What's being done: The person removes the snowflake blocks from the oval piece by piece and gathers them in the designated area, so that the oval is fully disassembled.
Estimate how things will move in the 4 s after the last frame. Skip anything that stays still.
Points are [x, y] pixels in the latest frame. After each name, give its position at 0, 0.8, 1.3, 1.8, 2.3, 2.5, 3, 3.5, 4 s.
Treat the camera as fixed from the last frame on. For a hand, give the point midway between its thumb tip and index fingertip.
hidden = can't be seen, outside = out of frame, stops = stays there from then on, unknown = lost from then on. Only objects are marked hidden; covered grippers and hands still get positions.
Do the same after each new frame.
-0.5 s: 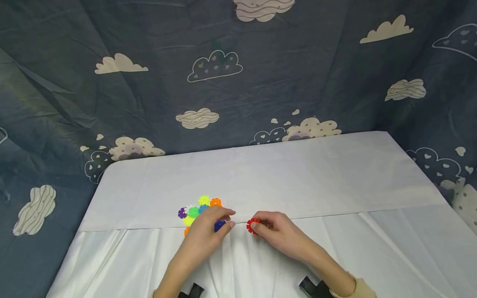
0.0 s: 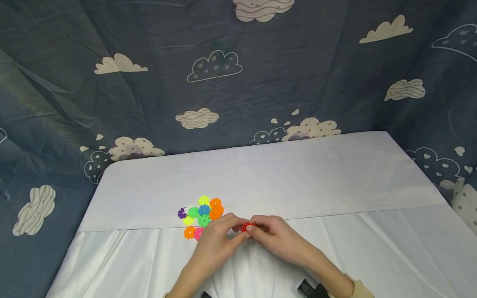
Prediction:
red snowflake block: [247, 226] [241, 227] [240, 228] [240, 226] [226, 216] [220, 213] [208, 224] stops
brown snowflake block: hidden [253, 228] [252, 229] [252, 227] [253, 217] [252, 215] [252, 214] [249, 219] [237, 219]
left hand: [257, 229] [248, 226] [248, 231] [249, 228] [233, 217] [226, 216] [215, 216] [210, 212] [211, 212]
right hand: [253, 232] [251, 231] [251, 231] [253, 229] [256, 220] [257, 218] [256, 216] [255, 218] [244, 219]

